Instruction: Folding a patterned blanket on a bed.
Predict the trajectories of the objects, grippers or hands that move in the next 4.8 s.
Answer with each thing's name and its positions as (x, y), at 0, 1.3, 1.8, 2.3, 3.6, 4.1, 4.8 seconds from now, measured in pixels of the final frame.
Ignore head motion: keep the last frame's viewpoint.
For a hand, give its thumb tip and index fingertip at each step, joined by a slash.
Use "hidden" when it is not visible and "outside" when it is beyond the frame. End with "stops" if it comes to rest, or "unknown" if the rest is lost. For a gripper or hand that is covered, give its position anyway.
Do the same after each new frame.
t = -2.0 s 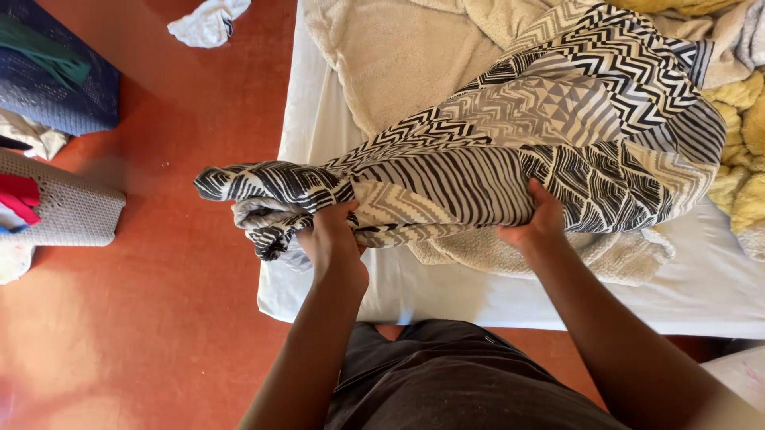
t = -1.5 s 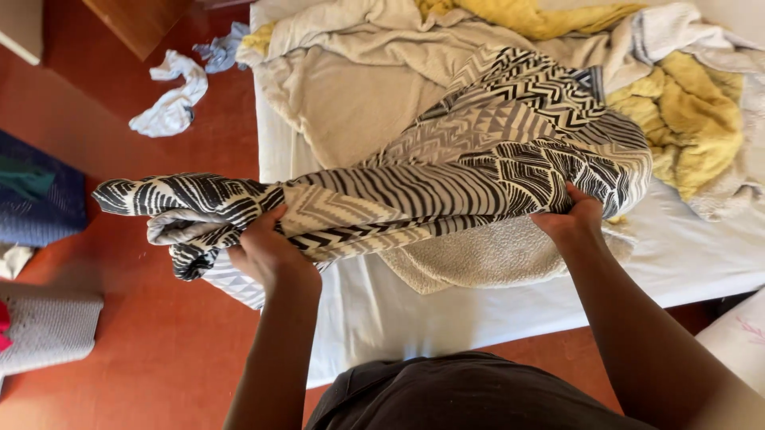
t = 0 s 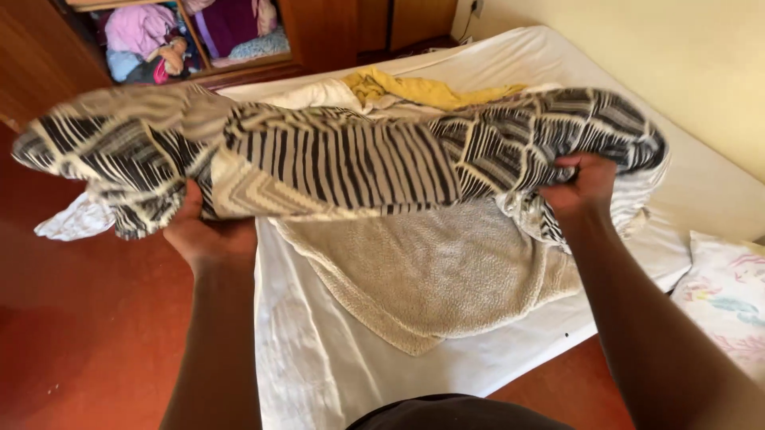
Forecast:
black and white patterned blanket: (353, 161) (430, 247) (420, 238) (437, 225) (462, 244) (451, 246) (470, 225)
left hand: (183, 179)/(198, 153) (483, 278)/(487, 253) (536, 276)/(507, 238) (503, 206)/(472, 222) (371, 203)/(340, 204) (494, 183)/(482, 158) (533, 199)/(517, 191)
right hand: (568, 156)/(566, 153) (561, 264)/(539, 246) (549, 247)/(549, 232) (586, 209)/(560, 218) (608, 258)/(606, 263) (609, 230)/(616, 223) (580, 210)/(584, 184)

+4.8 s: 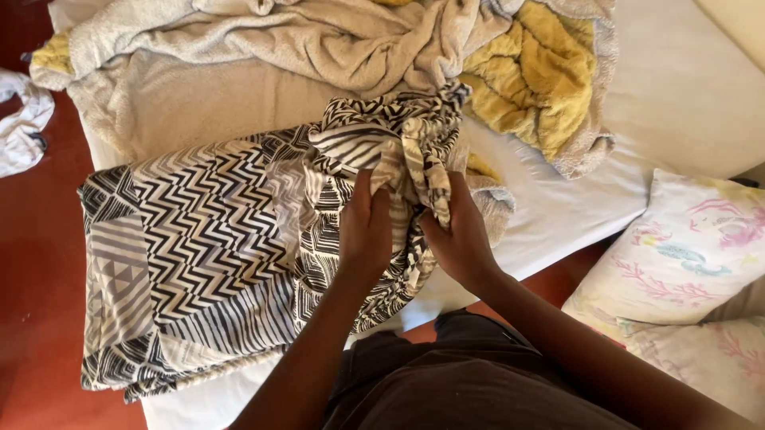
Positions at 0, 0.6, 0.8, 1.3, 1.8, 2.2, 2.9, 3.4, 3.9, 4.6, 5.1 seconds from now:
black and white patterned blanket: (275, 239) (351, 201) (336, 215) (316, 224) (308, 216) (308, 212) (329, 196) (332, 208) (310, 229) (136, 334) (141, 311)
left hand: (381, 190)/(376, 171) (455, 205)/(419, 174) (447, 224)/(407, 187) (447, 251)/(441, 206) (451, 251)/(450, 203) (456, 249)/(444, 196) (476, 236)/(454, 175) (482, 232)/(438, 191) (434, 263)/(395, 264) (205, 424)/(110, 375) (184, 397)/(183, 367)
right hand: (427, 214)/(433, 179) (498, 147)/(491, 153) (458, 133)/(465, 135) (429, 172)/(417, 177) (443, 151)/(456, 155) (471, 170)/(465, 178) (512, 153)/(507, 141) (484, 174)/(476, 183) (439, 184)/(446, 168) (200, 329)/(218, 273) (193, 296)/(214, 287)

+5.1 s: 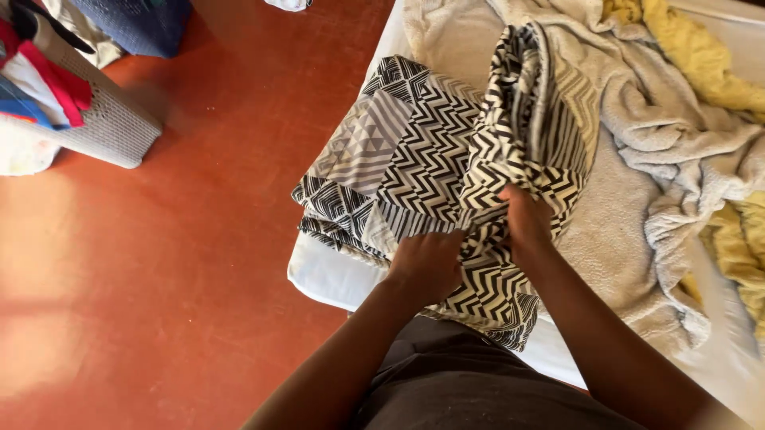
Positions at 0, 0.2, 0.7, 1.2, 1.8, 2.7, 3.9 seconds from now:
black and white patterned blanket: (454, 179) (461, 181) (427, 147) (390, 133) (388, 119) (399, 76) (431, 114)
left hand: (447, 263)/(453, 241) (444, 243)/(456, 223) (382, 183)/(387, 167) (294, 177)/(295, 170) (312, 134)/(307, 162) (378, 71)/(383, 97) (402, 26)/(406, 47)
right hand: (496, 199)/(498, 203) (516, 183)/(527, 188) (469, 128)/(480, 116) (364, 154)/(373, 146) (363, 151)/(368, 157) (319, 115)/(345, 96) (349, 164)/(349, 166)

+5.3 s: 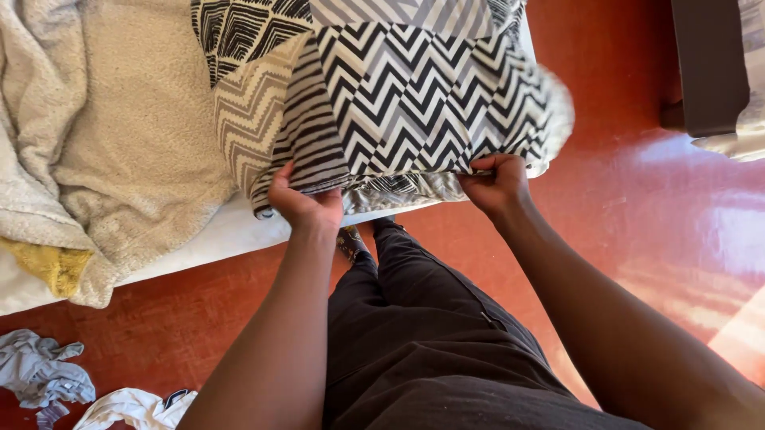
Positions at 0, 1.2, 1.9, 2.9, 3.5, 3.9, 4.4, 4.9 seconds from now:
black and white patterned blanket: (377, 90) (372, 108) (372, 108) (264, 18) (202, 89) (187, 91) (271, 84) (273, 86)
left hand: (284, 163)/(297, 149) (301, 211)/(306, 211) (288, 187)/(304, 173) (159, 194)/(138, 177) (320, 181)/(300, 182) (315, 193)/(325, 198) (232, 194)/(239, 195) (260, 202)/(215, 209)
right hand: (480, 163)/(475, 149) (474, 188)/(459, 184) (471, 165)/(449, 150) (365, 21)/(361, 8) (322, 120)/(344, 171) (294, 159)/(299, 157) (432, 99)/(430, 82) (433, 131)/(481, 122)

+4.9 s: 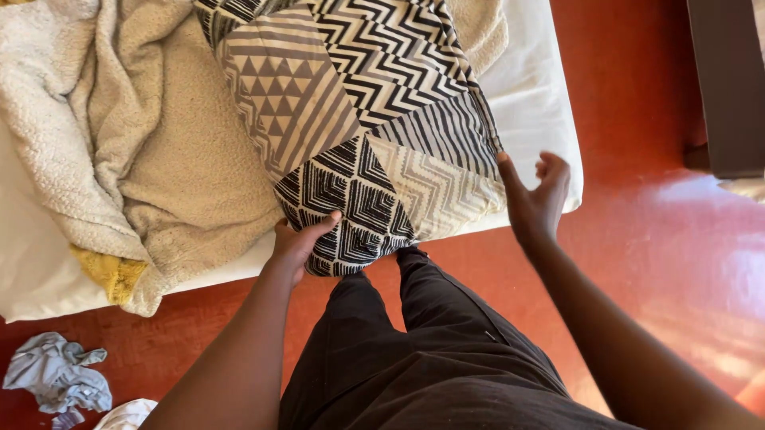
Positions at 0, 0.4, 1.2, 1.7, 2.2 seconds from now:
black and white patterned blanket: (353, 119) (375, 122) (455, 66) outside outside
left hand: (336, 219)/(288, 222) (337, 179)/(313, 204) (473, 150)/(460, 186) outside outside
right hand: (498, 165)/(539, 159) (446, 187)/(428, 205) (559, 141)/(549, 155) outside outside

